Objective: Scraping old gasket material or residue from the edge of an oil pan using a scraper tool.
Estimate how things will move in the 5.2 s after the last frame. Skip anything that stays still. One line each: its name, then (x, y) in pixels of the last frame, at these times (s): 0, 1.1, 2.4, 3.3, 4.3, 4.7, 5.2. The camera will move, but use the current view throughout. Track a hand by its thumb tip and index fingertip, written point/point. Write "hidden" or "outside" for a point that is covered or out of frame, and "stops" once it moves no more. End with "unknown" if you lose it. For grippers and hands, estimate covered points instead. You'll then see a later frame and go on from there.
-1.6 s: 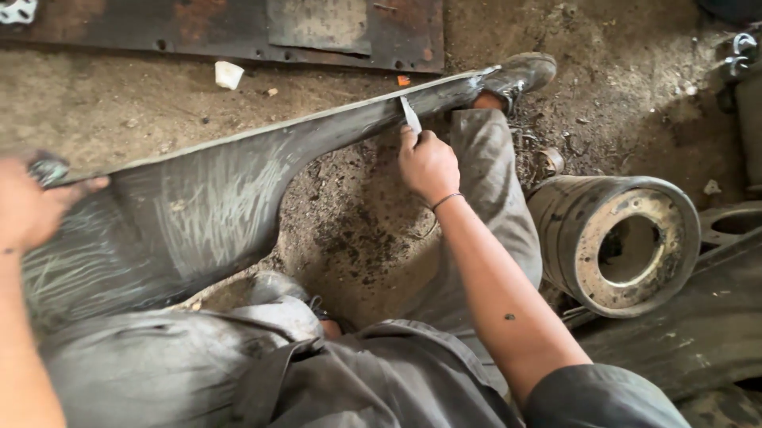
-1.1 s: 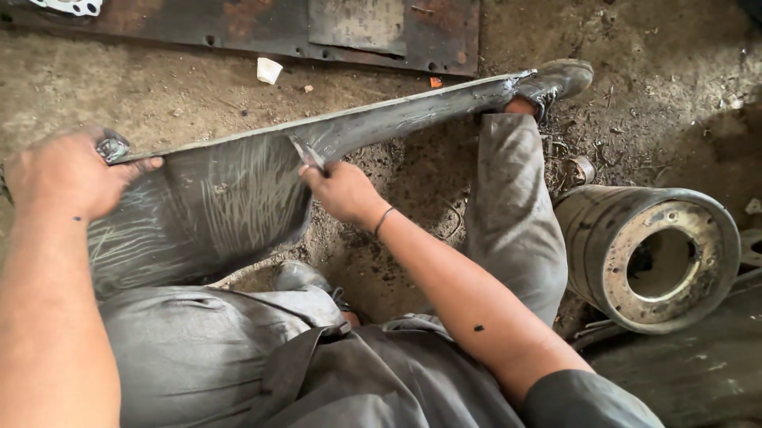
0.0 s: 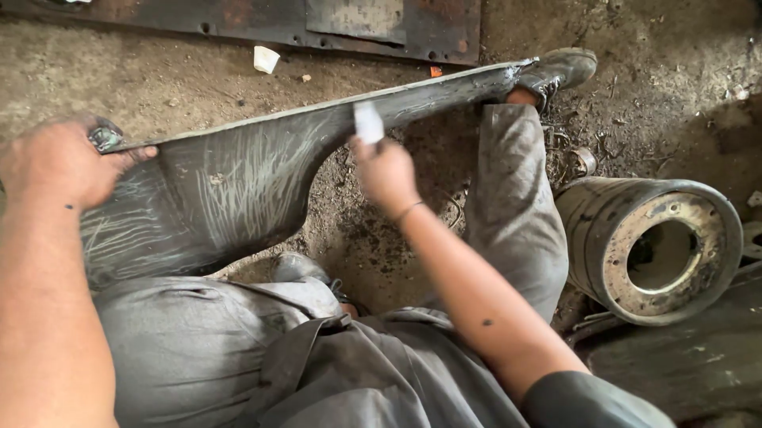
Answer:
flat metal scraper blade: (369, 124) (435, 113) (285, 170) (348, 133) (407, 133) (371, 148) (339, 154)
small crumpled greenish rag: (104, 137) (102, 140) (99, 133) (105, 132) (91, 136) (88, 138) (82, 128)
left hand: (154, 159)/(99, 137) (154, 161)/(96, 132) (142, 152)/(103, 129) (148, 153)/(105, 125) (134, 156)/(95, 137) (133, 159)/(96, 145) (126, 153)/(92, 143)
right hand: (353, 138)/(366, 150) (413, 125)/(417, 135) (286, 184)/(305, 188) (337, 146)/(347, 158) (392, 148)/(386, 160) (360, 163)/(359, 171) (349, 164)/(353, 162)

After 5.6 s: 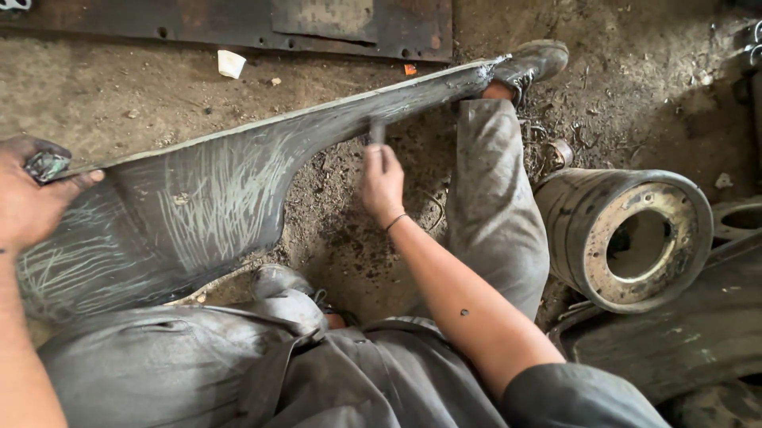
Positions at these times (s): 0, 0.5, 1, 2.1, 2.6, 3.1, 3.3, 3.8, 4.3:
dark metal oil pan: (224, 196) (233, 196) (234, 197) (229, 189) (230, 187) (230, 183) (230, 182) (233, 178) (226, 179)
flat metal scraper blade: (376, 133) (313, 176) (351, 143) (375, 132) (342, 144) (331, 154) (340, 144) (308, 178) (308, 164)
small crumpled greenish rag: (46, 165) (64, 169) (68, 165) (55, 161) (49, 159) (50, 158) (51, 157) (59, 155) (49, 154)
left hand: (96, 181)/(61, 174) (107, 186)/(70, 176) (116, 183)/(74, 171) (103, 179)/(64, 165) (99, 177)/(58, 163) (102, 174)/(57, 159) (103, 175)/(56, 157) (111, 169)/(64, 155) (104, 167)/(54, 151)
right hand: (365, 151)/(361, 156) (323, 183)/(329, 180) (352, 156)/(349, 161) (368, 143)/(370, 143) (343, 147)/(348, 148) (328, 162)/(335, 158) (325, 153)/(334, 154) (315, 179)/(325, 172) (310, 175)/(321, 170)

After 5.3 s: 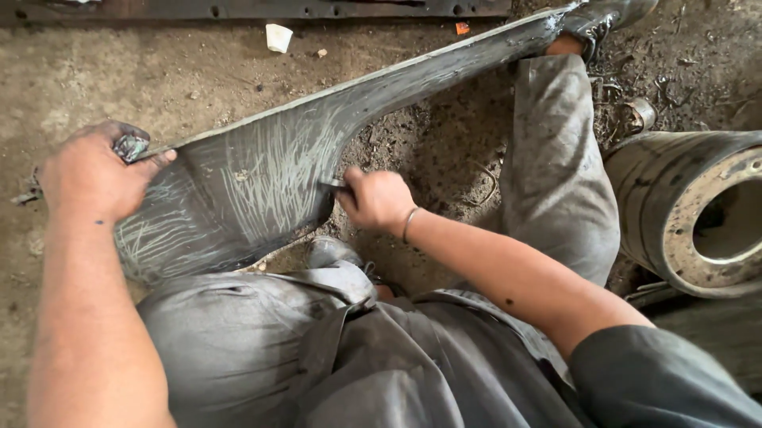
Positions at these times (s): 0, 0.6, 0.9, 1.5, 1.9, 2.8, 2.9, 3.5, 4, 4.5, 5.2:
dark metal oil pan: (281, 166) (283, 164) (284, 163) (287, 163) (284, 160) (279, 156) (277, 157) (277, 168) (275, 175) (269, 179) (274, 174)
flat metal scraper blade: (336, 185) (360, 136) (360, 134) (360, 138) (405, 109) (398, 98) (419, 79) (381, 110) (416, 105) (408, 104) (371, 112)
right hand: (350, 188)/(361, 177) (352, 163)/(369, 152) (356, 162)/(374, 147) (361, 159)/(381, 155) (402, 121)/(413, 121) (408, 102)/(426, 100) (409, 100)/(430, 95) (390, 125)/(413, 116) (402, 120)/(425, 118) (398, 121)/(420, 119) (373, 129)/(394, 121)

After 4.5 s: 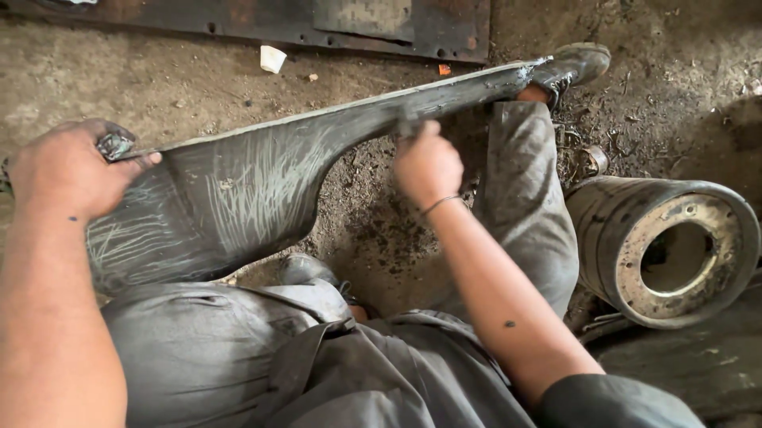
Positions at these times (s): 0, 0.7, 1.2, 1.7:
flat metal scraper blade: (407, 125) (372, 129) (345, 143) (366, 134)
right hand: (396, 140)/(417, 141) (371, 146)/(392, 140) (351, 155)/(373, 149) (370, 149)/(390, 144)

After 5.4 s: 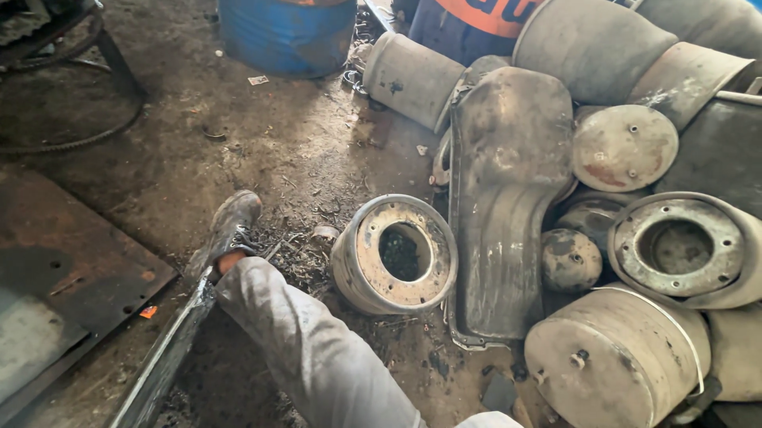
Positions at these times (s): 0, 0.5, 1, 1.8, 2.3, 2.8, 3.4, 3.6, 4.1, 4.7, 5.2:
flat metal scraper blade: hidden hidden hidden outside outside outside outside outside (178, 291) (215, 308) (217, 381)

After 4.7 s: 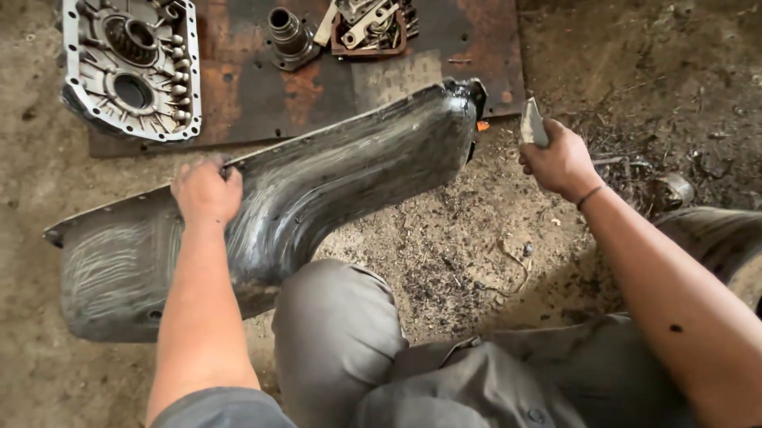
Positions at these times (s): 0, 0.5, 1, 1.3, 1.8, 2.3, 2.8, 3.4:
flat metal scraper blade: (533, 125) (492, 168) (418, 216) (372, 234) (462, 180) (441, 127) (439, 119) (439, 118)
left hand: (236, 173)/(224, 164) (247, 169)/(223, 167) (232, 176)/(224, 164) (239, 174)/(225, 168) (256, 173)/(226, 166) (251, 177)/(223, 175) stops
right hand: (524, 147)/(536, 130) (487, 192)/(497, 166) (427, 239)/(423, 208) (384, 259)/(379, 218) (459, 206)/(473, 177) (438, 151)/(451, 127) (431, 142)/(431, 128) (440, 136)/(447, 131)

